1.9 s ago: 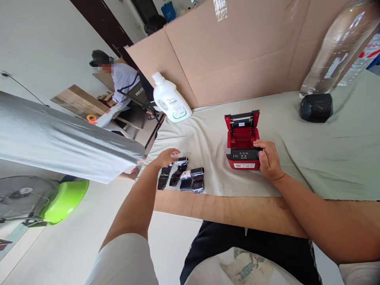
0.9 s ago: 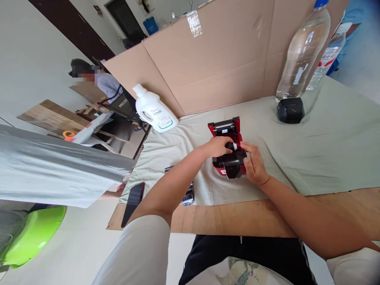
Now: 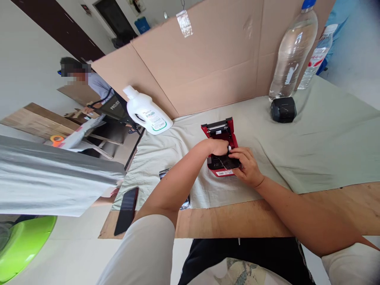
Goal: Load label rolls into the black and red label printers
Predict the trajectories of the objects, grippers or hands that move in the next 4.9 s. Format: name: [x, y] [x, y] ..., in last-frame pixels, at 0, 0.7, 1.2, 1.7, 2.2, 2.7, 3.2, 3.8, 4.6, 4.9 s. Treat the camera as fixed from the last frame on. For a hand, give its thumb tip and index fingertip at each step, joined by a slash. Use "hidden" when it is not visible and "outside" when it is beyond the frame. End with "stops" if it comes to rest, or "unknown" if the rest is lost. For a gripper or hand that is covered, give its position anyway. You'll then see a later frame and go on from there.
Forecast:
red and black label printer: [221, 153] [221, 153] [221, 153] [221, 153] [223, 154] [225, 154] [203, 142] [166, 133] stops
left hand: [224, 155]/[225, 153] [229, 153]/[229, 151] [229, 151]/[230, 145] [210, 131]/[210, 123] [215, 162]/[216, 150] [205, 153]/[208, 148] [190, 140]/[194, 137] [152, 131]/[150, 129] [221, 160]/[222, 157] [229, 164]/[232, 164]
right hand: [232, 165]/[228, 157] [233, 164]/[227, 159] [233, 164]/[228, 159] [234, 165]/[230, 164] [222, 170]/[230, 149] [242, 152]/[239, 146] [231, 160]/[228, 152] [230, 163]/[228, 160] [231, 157]/[230, 154] [263, 115]/[277, 102]

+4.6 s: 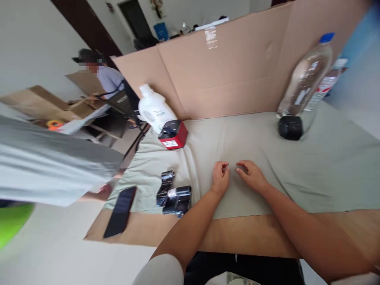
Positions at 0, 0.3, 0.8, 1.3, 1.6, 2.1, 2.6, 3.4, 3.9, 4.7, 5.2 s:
small black label printer: [290, 127] [288, 123] [275, 127] [234, 168] stops
left hand: [228, 169]/[229, 166] [236, 174]/[239, 174] [235, 169]/[236, 166] [221, 160]/[223, 157] [219, 161]/[224, 160] [225, 165]/[225, 153] [225, 169]/[227, 152] [224, 169]/[226, 156] [225, 169]/[225, 155] [227, 161]/[230, 153] [236, 166]/[235, 165]
right hand: [240, 167]/[238, 163] [274, 129]/[289, 119] [269, 134]/[284, 125] [227, 180]/[235, 164] [235, 170]/[239, 162] [237, 171]/[244, 157] [234, 171]/[243, 157] [243, 166]/[241, 159] [244, 168]/[242, 158] [244, 164]/[243, 159] [244, 164]/[242, 159]

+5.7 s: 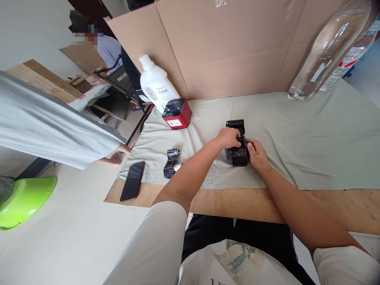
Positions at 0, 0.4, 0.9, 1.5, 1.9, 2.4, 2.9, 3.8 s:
black label roll: [187, 172] [187, 172] [187, 172] [213, 176] [237, 148] [237, 147] hidden hidden
black label roll: [239, 150] [200, 149] [159, 185] [158, 181] stops
left hand: [239, 144]/[239, 140] [204, 139]/[204, 140] [161, 178]/[163, 171] [214, 171]/[217, 162] [238, 144]/[241, 140] [236, 130]/[235, 127] [232, 144]/[236, 141] [213, 141]/[224, 137]
right hand: [248, 143]/[244, 140] [248, 143]/[244, 140] [246, 143]/[245, 140] [244, 144]/[244, 140] [244, 146]/[243, 140] [243, 145]/[243, 140] [238, 154]/[245, 137] [223, 160]/[232, 140]

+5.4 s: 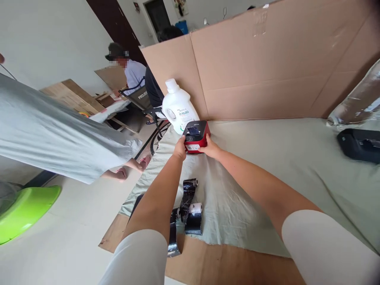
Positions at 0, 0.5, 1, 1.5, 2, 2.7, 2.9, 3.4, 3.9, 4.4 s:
red and black label printer: [196, 137] [247, 135] [283, 179] [285, 180] [281, 178] stops
black label roll: hidden hidden hidden hidden hidden [290, 180] [283, 176] [287, 178] [206, 164] [172, 185]
left hand: [184, 136]/[187, 137] [233, 138]/[232, 131] [267, 187]/[258, 173] [265, 182]/[261, 158] [265, 180]/[250, 152] [265, 166]/[272, 160] [275, 172]/[277, 164] [276, 174]/[278, 166] [203, 164]/[201, 154] [175, 182]/[177, 168]
right hand: [197, 149]/[207, 133] [246, 161]/[261, 139] [283, 210]/[306, 184] [315, 188]/[295, 189] [295, 191]/[307, 169] [318, 194]/[299, 180] stops

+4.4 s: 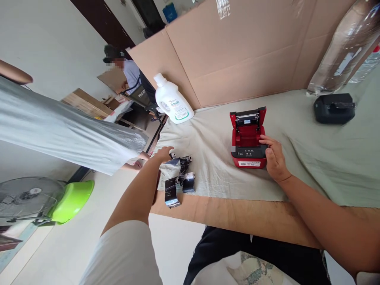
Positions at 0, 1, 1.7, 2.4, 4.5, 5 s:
red and black label printer: [249, 144] [249, 144] [249, 144] [249, 144] [184, 122] [183, 122]
black label roll: [185, 165] [248, 149] [248, 147] hidden hidden hidden
left hand: [173, 160]/[175, 150] [252, 143]/[256, 138] [245, 119]/[243, 109] [239, 153]/[239, 139] [169, 121]/[172, 123] [233, 149]/[233, 146]
right hand: [269, 149]/[259, 142] [250, 158]/[261, 139] [255, 158]/[252, 156] [246, 160]/[259, 140] [248, 160]/[244, 155] [249, 155]/[247, 152]

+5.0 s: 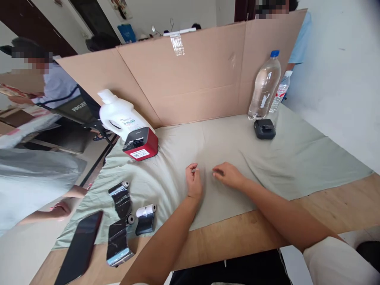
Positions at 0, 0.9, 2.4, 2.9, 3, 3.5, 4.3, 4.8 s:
small black label printer: [264, 129] [213, 162] [211, 168] [210, 170] [209, 171] [208, 178] stops
left hand: [198, 168]/[198, 165] [206, 170]/[206, 162] [200, 165]/[198, 156] [208, 175]/[198, 155] [206, 172]/[199, 156] [197, 162]/[196, 163] [219, 168]/[206, 174] [205, 172]/[203, 166]
right hand: [214, 172]/[212, 169] [212, 171]/[217, 154] [211, 174]/[215, 157] [212, 172]/[215, 160] [212, 171]/[214, 161] [211, 174]/[214, 167] stops

